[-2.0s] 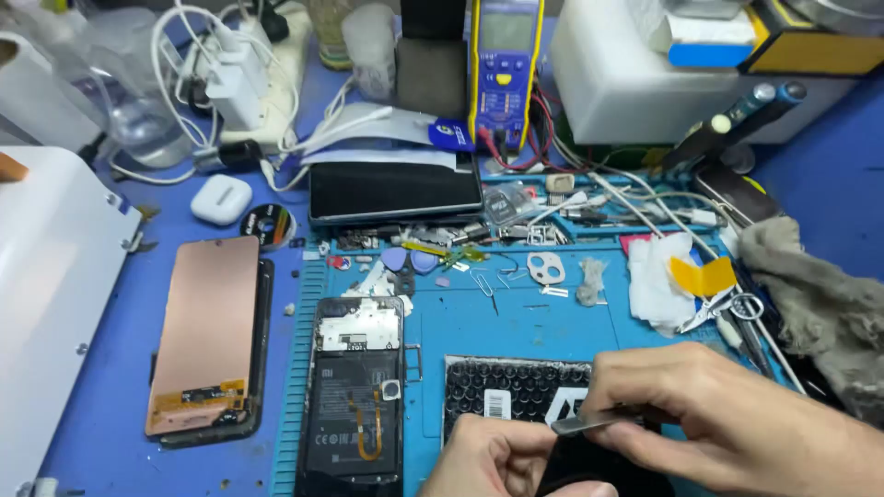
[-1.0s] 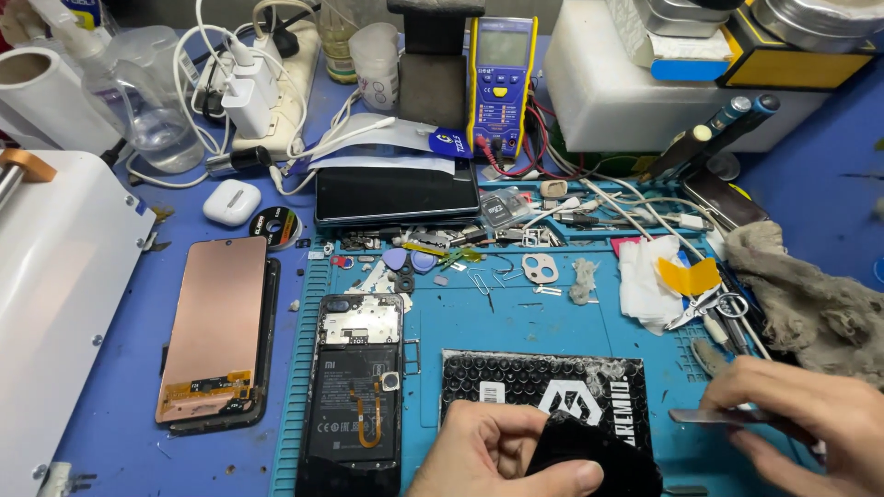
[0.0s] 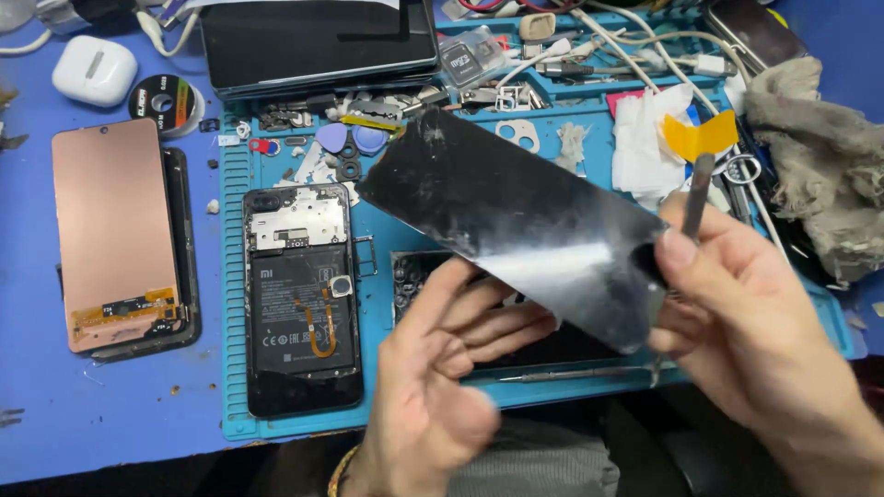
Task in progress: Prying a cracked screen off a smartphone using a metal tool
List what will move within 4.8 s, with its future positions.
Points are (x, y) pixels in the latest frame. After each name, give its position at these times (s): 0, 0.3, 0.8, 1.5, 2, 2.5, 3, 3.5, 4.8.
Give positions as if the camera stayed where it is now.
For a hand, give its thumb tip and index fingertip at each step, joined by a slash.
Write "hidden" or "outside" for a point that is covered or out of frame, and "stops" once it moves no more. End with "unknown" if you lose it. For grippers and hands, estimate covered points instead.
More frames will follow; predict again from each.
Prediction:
cracked black phone screen: (514, 229) (497, 261) (455, 238) (452, 251) (440, 249) (437, 249) (448, 253) stops
metal scalpel: (687, 242) (664, 280) (668, 288) (647, 316) (656, 300) (669, 302) (861, 329) hidden (746, 364)
left hand: (444, 395)/(474, 254) (549, 286)/(542, 233) (526, 236)/(512, 195) (521, 263)/(518, 212) (532, 270)/(520, 220) (538, 273)/(518, 220) (521, 268)/(505, 215) (518, 276)/(507, 221) (516, 259)/(487, 200)
right hand: (669, 241)/(672, 252) (629, 305)/(629, 303) (626, 297)/(618, 318) (599, 329)/(599, 336) (602, 311)/(608, 318) (607, 297)/(606, 312) (811, 355)/(822, 352) (755, 331)/(724, 346) (758, 333)/(745, 340)

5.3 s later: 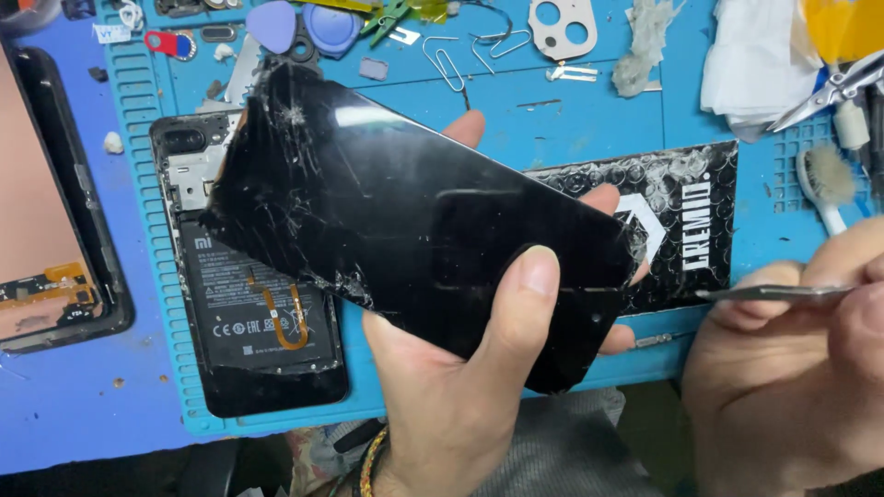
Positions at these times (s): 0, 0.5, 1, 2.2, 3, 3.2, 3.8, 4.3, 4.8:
cracked black phone screen: (423, 229) (405, 226) (409, 219) (398, 214) (395, 214) (394, 214) (400, 220) (410, 230) (405, 218)
metal scalpel: (836, 293) (725, 373) (726, 354) (716, 344) (718, 350) (718, 349) (724, 344) (787, 297) (726, 352)
left hand: (550, 256)/(467, 126) (536, 262)/(478, 155) (539, 259)/(479, 160) (539, 256)/(481, 149) (545, 265)/(482, 152) (552, 270)/(486, 158) (542, 266)/(483, 152) (542, 266)/(478, 147) (554, 269)/(487, 155)
right hand: (860, 303)/(852, 296) (769, 388)/(678, 348) (755, 351)/(685, 386) (723, 316)/(663, 342) (725, 325)/(667, 358) (712, 312)/(650, 349) (754, 342)/(650, 344) (799, 309)/(739, 324) (729, 319)/(660, 366)

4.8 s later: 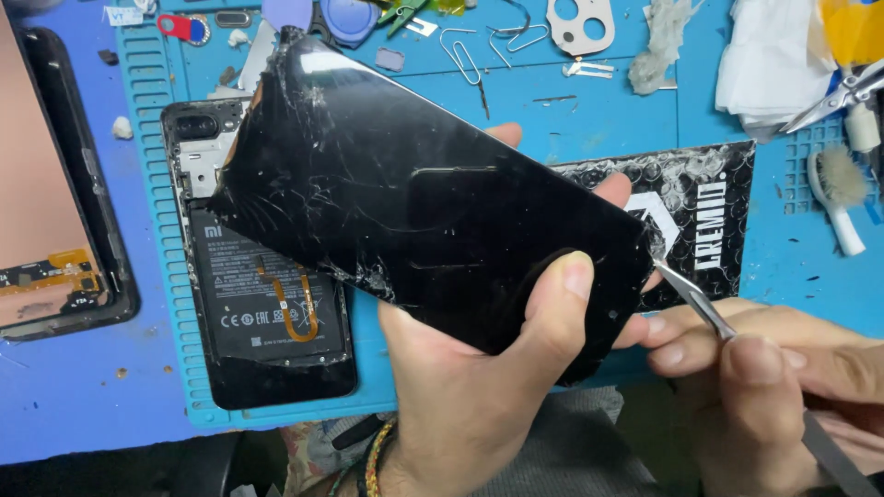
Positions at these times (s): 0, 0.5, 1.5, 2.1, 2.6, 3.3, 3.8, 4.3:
metal scalpel: (746, 352) (747, 342) (847, 270) (742, 362) (734, 340) (739, 342) (741, 339) (758, 356)
left hand: (587, 263)/(513, 148) (592, 258)/(519, 147) (577, 259)/(504, 147) (596, 270)/(508, 142) (609, 281)/(520, 160) (584, 269)/(494, 144) (580, 267)/(497, 149) (590, 287)/(494, 161)
right hand: (750, 319)/(677, 366) (770, 317)/(748, 361) (857, 308)/(743, 309) (752, 335)/(661, 361) (744, 329)/(654, 335) (752, 306)/(685, 370) (757, 317)/(688, 362) (766, 328)/(724, 392)

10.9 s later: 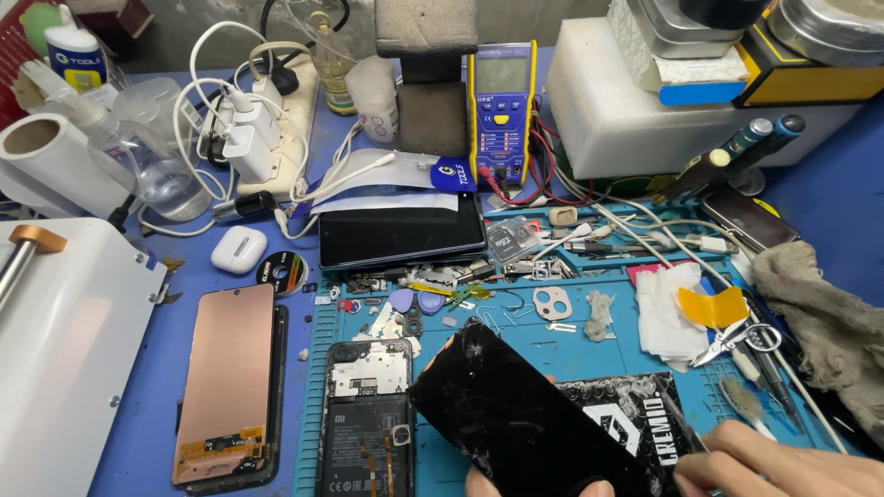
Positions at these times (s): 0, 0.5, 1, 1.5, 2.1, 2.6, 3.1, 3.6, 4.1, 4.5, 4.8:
cracked black phone screen: hidden hidden (509, 428) (499, 419) (494, 413) (502, 414) (502, 423) stops
metal scalpel: (711, 453) (768, 474) outside (712, 465) (701, 482) (709, 495) (848, 473) (661, 463) (773, 489) (851, 442) (820, 422)
right hand: (698, 469)/(686, 487) (734, 474)/(748, 468) (777, 463)/(754, 448) (654, 440)/(636, 437) (639, 467)/(641, 453) (655, 463)/(657, 451) outside (600, 491)/(607, 435) (734, 472)/(701, 445) outside (821, 474)/(789, 461)

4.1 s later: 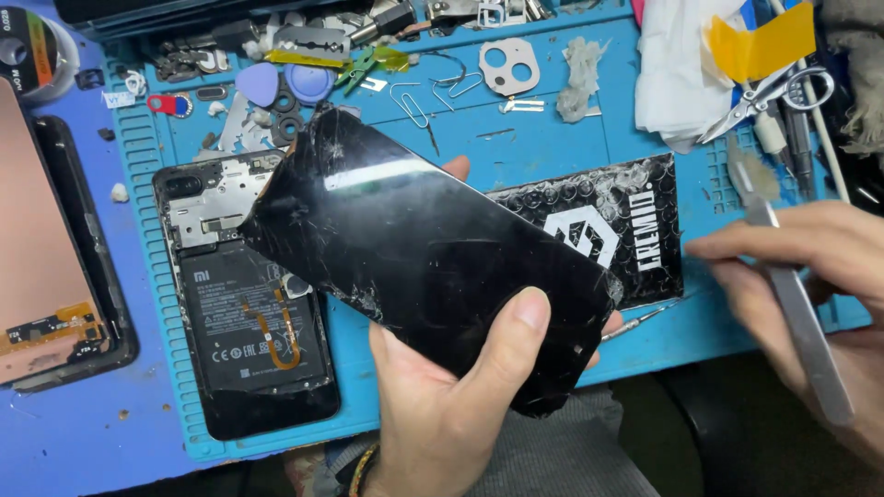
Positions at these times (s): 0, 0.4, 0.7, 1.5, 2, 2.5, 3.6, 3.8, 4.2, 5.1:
cracked black phone screen: (431, 262) (427, 259) (424, 260) (422, 248) (421, 242) (416, 243) (427, 243) (421, 242) (405, 245) (423, 252)
metal scalpel: (787, 283) (855, 211) (849, 193) (799, 241) (755, 255) (749, 253) (749, 272) (762, 288) (729, 300) (711, 324)
left hand: (542, 296)/(455, 161) (551, 301)/(461, 162) (546, 302)/(459, 168) (544, 286)/(457, 163) (544, 278)/(446, 154) (540, 277)/(447, 159) (526, 278)/(442, 169) (532, 275)/(447, 167) (542, 280)/(456, 171) (524, 283)/(441, 179)
right hand: (736, 268)/(699, 241) (829, 300)/(784, 280) (826, 254)/(785, 243) (825, 234)/(802, 229) (785, 248)/(759, 237) (774, 244)/(748, 231) (774, 275)/(763, 266) (798, 290)/(755, 266) (743, 306)/(735, 286) (741, 340)/(684, 291)

